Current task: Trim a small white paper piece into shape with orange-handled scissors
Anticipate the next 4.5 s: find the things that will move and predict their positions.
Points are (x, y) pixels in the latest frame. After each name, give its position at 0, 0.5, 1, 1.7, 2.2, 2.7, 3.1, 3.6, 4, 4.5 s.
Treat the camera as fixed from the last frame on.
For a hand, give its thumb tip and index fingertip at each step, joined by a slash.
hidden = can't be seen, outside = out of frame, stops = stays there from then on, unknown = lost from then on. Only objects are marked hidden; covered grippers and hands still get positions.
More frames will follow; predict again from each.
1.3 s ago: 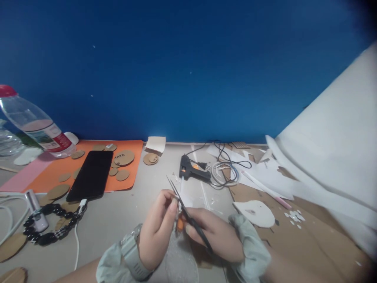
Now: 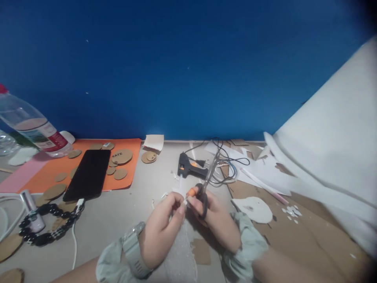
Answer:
orange and black scissors: (204, 188) (204, 190) (203, 190) (202, 190) (205, 187) (200, 190) (184, 209) (182, 208) (185, 202) (205, 189)
small white paper piece: (185, 202) (185, 202) (185, 204) (186, 204) (186, 201) (183, 202) (178, 204) (178, 205) (179, 203) (186, 202)
left hand: (183, 203)/(185, 213) (184, 204)/(187, 213) (182, 203)/(184, 212) (184, 204)/(186, 215) (184, 203)/(188, 212) (182, 201)/(182, 212) (172, 196)/(177, 206) (173, 195)/(176, 205) (173, 196)/(177, 206) (184, 203)/(186, 211)
right hand: (188, 194)/(189, 197) (186, 201)/(189, 202) (185, 201)/(189, 206) (184, 201)/(189, 206) (186, 197)/(191, 204) (189, 196)/(189, 209) (184, 223)/(184, 234) (179, 225)/(183, 232) (181, 211)/(184, 225) (187, 198)/(189, 203)

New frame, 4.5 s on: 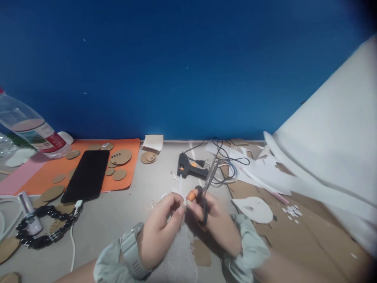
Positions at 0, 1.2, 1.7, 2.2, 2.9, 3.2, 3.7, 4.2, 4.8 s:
orange and black scissors: (204, 189) (204, 190) (204, 191) (202, 191) (182, 209) (182, 209) (182, 208) (182, 208) (202, 190)
small white paper piece: (185, 203) (187, 203) (185, 203) (185, 202) (176, 205) (175, 204) (175, 204) (175, 204) (184, 204)
left hand: (183, 203)/(185, 212) (187, 206)/(189, 215) (185, 204)/(185, 214) (184, 204)/(185, 213) (169, 196)/(176, 204) (169, 195)/(176, 202) (169, 195)/(177, 197) (169, 195)/(176, 196) (181, 204)/(184, 212)
right hand: (186, 198)/(189, 203) (187, 201)/(190, 204) (186, 199)/(190, 204) (184, 200)/(189, 206) (179, 228)/(186, 230) (178, 226)/(188, 229) (176, 224)/(187, 229) (176, 223)/(188, 229) (184, 201)/(188, 200)

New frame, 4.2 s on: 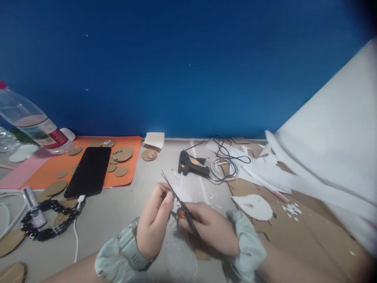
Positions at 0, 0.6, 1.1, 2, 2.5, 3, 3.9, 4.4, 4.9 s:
orange and black scissors: (182, 205) (203, 187) (203, 186) (204, 185) (204, 187) (204, 187) (183, 206) stops
small white paper piece: (176, 200) (184, 201) (185, 200) (187, 199) (186, 200) (185, 199) (177, 202) stops
left hand: (170, 192)/(177, 193) (182, 201)/(185, 209) (183, 201)/(186, 208) (185, 202)/(188, 212) (184, 201)/(186, 211) (183, 201)/(185, 210) (171, 194)/(177, 202) stops
right hand: (177, 219)/(188, 226) (185, 198)/(188, 197) (185, 197)/(190, 199) (185, 198)/(191, 201) (185, 199)/(190, 202) (185, 199)/(190, 203) (178, 221)/(182, 227) stops

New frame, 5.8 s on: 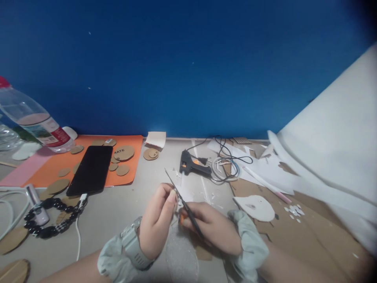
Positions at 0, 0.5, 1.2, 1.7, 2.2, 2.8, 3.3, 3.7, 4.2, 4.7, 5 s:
orange and black scissors: (184, 204) (205, 187) (206, 186) (206, 186) (205, 186) (186, 208) (185, 205) (185, 206) (185, 205) (190, 194) (207, 187)
small white paper piece: (179, 201) (187, 199) (187, 198) (187, 198) (187, 199) (180, 201) (180, 200) (179, 201) (179, 201) (181, 197) (187, 199)
left hand: (172, 191)/(177, 203) (185, 200)/(188, 208) (185, 200)/(187, 209) (185, 200)/(188, 209) (186, 200)/(188, 210) (175, 193)/(179, 202) (175, 192)/(179, 201) (176, 192)/(180, 202) (175, 192)/(179, 201) (178, 192)/(181, 203) (185, 200)/(187, 210)
right hand: (179, 217)/(188, 227) (186, 197)/(192, 199) (189, 195)/(192, 198) (189, 195)/(191, 199) (188, 197)/(192, 199) (188, 219)/(184, 231) (181, 219)/(184, 229) (182, 220)/(184, 228) (181, 221)/(185, 229) (185, 203)/(186, 216) (190, 194)/(190, 194)

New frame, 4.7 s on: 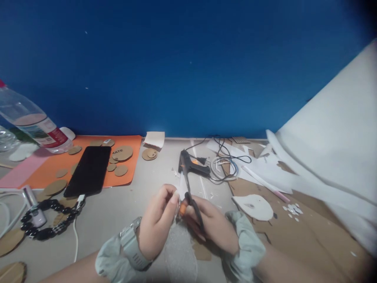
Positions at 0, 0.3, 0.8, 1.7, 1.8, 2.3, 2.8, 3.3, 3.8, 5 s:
orange and black scissors: (188, 194) (205, 187) (204, 188) (204, 187) (204, 187) (204, 187) (184, 206) stops
left hand: (176, 192)/(179, 203) (184, 200)/(185, 210) (184, 200)/(186, 210) (183, 200)/(186, 209) (183, 200)/(185, 209) (180, 197)/(182, 206) (173, 193)/(178, 200) stops
right hand: (183, 203)/(185, 216) (188, 194)/(189, 194) (185, 199)/(190, 201) (186, 198)/(190, 200) (186, 199)/(190, 201) (191, 191)/(191, 202) (182, 221)/(183, 230) (179, 220)/(182, 228) (178, 222)/(182, 229) (182, 217)/(180, 228)

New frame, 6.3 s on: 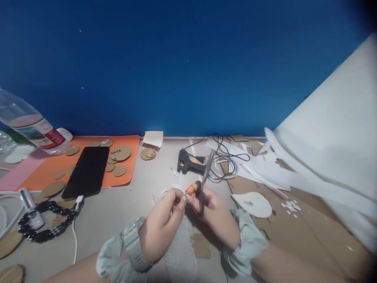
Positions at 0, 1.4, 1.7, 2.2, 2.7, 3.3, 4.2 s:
orange and black scissors: (202, 185) (202, 185) (202, 186) (202, 186) (182, 205) stops
small white paper piece: (185, 197) (186, 197) (185, 198) (185, 198) (176, 200) stops
left hand: (183, 200)/(186, 207) (184, 200)/(187, 208) (184, 199)/(187, 209) (183, 199)/(185, 208) (171, 191)/(176, 201) (174, 192)/(179, 201) (176, 193)/(178, 206)
right hand: (186, 196)/(188, 195) (186, 193)/(189, 194) (186, 193)/(189, 196) (189, 192)/(190, 200) (179, 222)/(181, 226) (177, 220)/(181, 222) (179, 219)/(181, 225)

